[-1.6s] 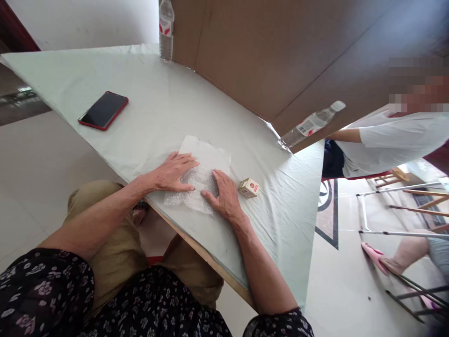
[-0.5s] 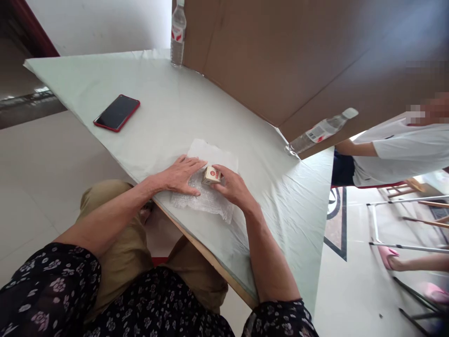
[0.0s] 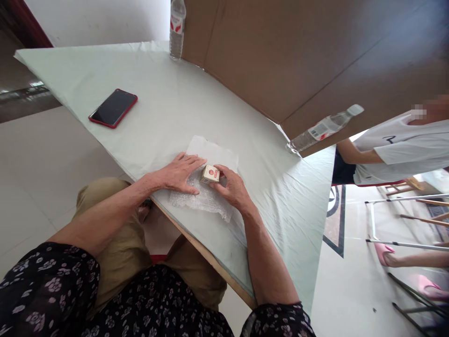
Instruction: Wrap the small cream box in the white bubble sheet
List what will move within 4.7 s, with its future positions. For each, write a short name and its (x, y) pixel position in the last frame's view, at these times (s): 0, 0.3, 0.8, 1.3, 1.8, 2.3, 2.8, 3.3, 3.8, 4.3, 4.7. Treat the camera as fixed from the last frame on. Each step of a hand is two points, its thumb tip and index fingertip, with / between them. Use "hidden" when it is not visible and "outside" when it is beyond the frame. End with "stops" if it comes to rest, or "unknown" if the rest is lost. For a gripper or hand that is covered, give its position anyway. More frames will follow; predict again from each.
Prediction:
white bubble wrap sheet: (206, 178) (206, 178) (206, 178) (207, 173) (211, 165) (212, 165) (211, 167) (211, 163) stops
left hand: (197, 193)/(206, 163) (198, 193)/(207, 163) (198, 192)/(207, 164) (204, 180)/(208, 166) (205, 174)/(203, 169) (208, 169)/(204, 170) (207, 171)/(205, 171) (207, 170)/(202, 172) (187, 167)/(181, 166) (192, 169)/(184, 170) (193, 166)/(191, 147)
right hand: (212, 183)/(211, 167) (212, 184)/(211, 166) (214, 181)/(217, 161) (213, 202)/(208, 205) (219, 169)/(218, 171) (218, 170)/(218, 174) (226, 169)/(225, 169) (209, 178)/(205, 179) (209, 177)/(206, 179) (209, 177)/(206, 180) (208, 177)/(204, 174)

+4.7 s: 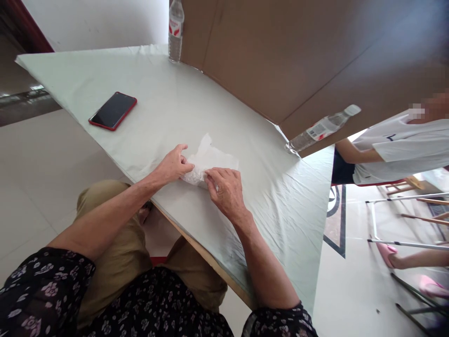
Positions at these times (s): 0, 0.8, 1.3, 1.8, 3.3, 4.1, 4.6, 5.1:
small cream box with red logo: (205, 177) (210, 181) (212, 182) (214, 183) hidden hidden hidden hidden
white bubble wrap sheet: (208, 164) (215, 168) (221, 173) (220, 172) (216, 167) stops
left hand: (192, 167)/(190, 149) (201, 176)/(208, 176) (207, 179)/(212, 178) (210, 181)/(213, 177) (218, 180)/(211, 180) (211, 184)/(216, 164) (211, 182)/(216, 178) (210, 184)/(219, 176)
right hand: (208, 178)/(203, 175) (217, 178)/(214, 182) (237, 192)/(241, 188) (227, 184)/(235, 167) (218, 187)/(214, 169) (230, 178)/(231, 163) (224, 177)/(222, 163) (224, 177)/(220, 162)

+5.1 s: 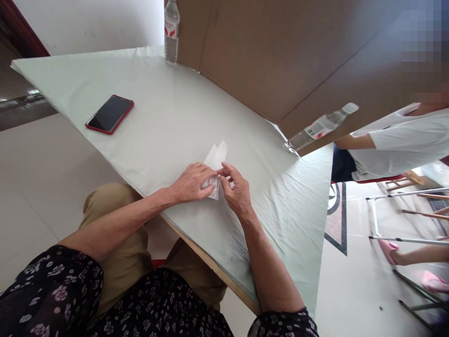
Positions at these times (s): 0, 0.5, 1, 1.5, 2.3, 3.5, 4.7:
white bubble wrap sheet: (214, 170) (214, 170) (215, 170) (214, 170) (209, 190) (212, 182) (211, 183)
left hand: (209, 186)/(218, 178) (210, 186)/(219, 177) (211, 186)/(217, 175) (212, 184)/(215, 180) (206, 185)/(210, 178) (210, 191)/(202, 186) (207, 193)/(209, 184)
right hand: (222, 178)/(219, 163) (221, 177)/(217, 162) (223, 167)/(229, 156) (214, 160)/(214, 160) (213, 192)/(208, 186) (210, 188)/(216, 171) (207, 194)/(212, 179)

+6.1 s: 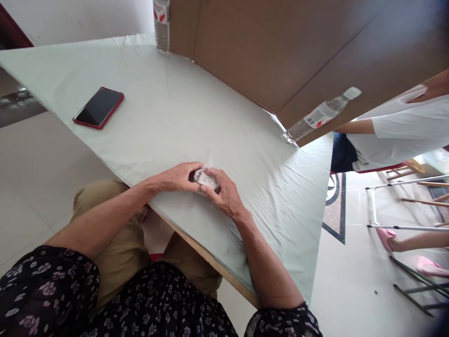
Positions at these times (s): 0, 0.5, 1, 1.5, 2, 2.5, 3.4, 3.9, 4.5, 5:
small cream box with red logo: (206, 180) (207, 178) (203, 183) (202, 183) (203, 184) (200, 181) (200, 171) stops
white bubble wrap sheet: (206, 178) (207, 177) (203, 181) (202, 181) (203, 182) (199, 180) (200, 172) (200, 172) (200, 172) (199, 168)
left hand: (202, 187)/(205, 179) (204, 184)/(203, 178) (202, 184)/(204, 179) (202, 182)/(204, 178) (201, 186)/(205, 180) (202, 180)/(203, 176) (196, 159)/(198, 160) (192, 182)/(201, 152) (196, 181)/(201, 146) (199, 175)/(199, 148)
right hand: (202, 186)/(203, 174) (208, 181)/(217, 159) (213, 169)/(213, 159) (214, 165)/(215, 158) (213, 166)/(212, 160) (209, 169)/(208, 173) (219, 167)/(218, 160) (198, 186)/(210, 152) (202, 180)/(216, 151) (205, 169)/(206, 161)

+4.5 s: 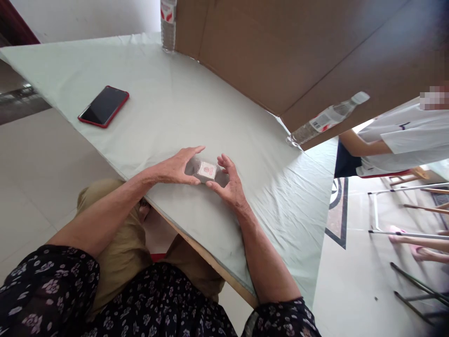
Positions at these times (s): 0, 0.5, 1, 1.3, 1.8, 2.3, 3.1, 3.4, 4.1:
small cream box with red logo: (207, 171) (205, 170) (205, 170) (207, 173) (210, 180) (212, 178) (209, 171) stops
white bubble wrap sheet: (207, 172) (204, 171) (205, 169) (207, 171) (211, 175) (214, 169) (214, 162) (217, 162) (217, 166)
left hand: (199, 183)/(205, 148) (203, 177)/(203, 149) (207, 175)/(206, 155) (209, 176)/(209, 154) (210, 179)/(212, 151) (208, 175)/(209, 163) (207, 172)/(209, 158) (208, 171)/(209, 158) (194, 160)/(192, 163)
right hand: (205, 182)/(220, 154) (209, 171)/(210, 163) (211, 161)/(207, 161) (214, 156)/(211, 159) (224, 142)/(222, 145) (226, 137)/(224, 138) (239, 137)/(240, 137) (216, 163)/(220, 164) (235, 166)/(236, 157)

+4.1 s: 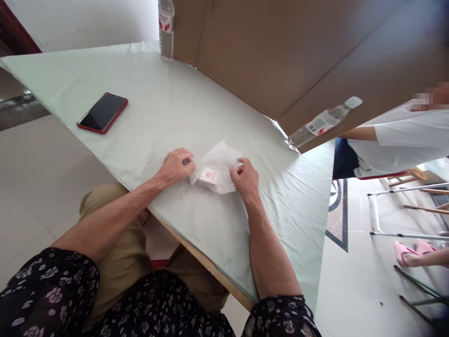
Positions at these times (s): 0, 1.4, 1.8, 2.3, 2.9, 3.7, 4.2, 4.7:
small cream box with red logo: (208, 177) (208, 177) (213, 176) (261, 185) (260, 186) (260, 186) (260, 183) (218, 171)
white bubble wrap sheet: (215, 170) (201, 178) stops
left hand: (192, 164)/(190, 167) (197, 175)/(200, 165) (197, 192)/(202, 165) (196, 187)/(201, 162) (194, 186)/(201, 163) (196, 190)/(203, 166) (195, 189)/(202, 159) (195, 186)/(202, 156)
right hand: (233, 170)/(234, 161) (219, 190)/(217, 191) (214, 184)/(215, 169) (258, 187)/(269, 175) (207, 201)/(213, 174) (214, 193)/(216, 175) (253, 187)/(261, 174) (215, 180)/(215, 161)

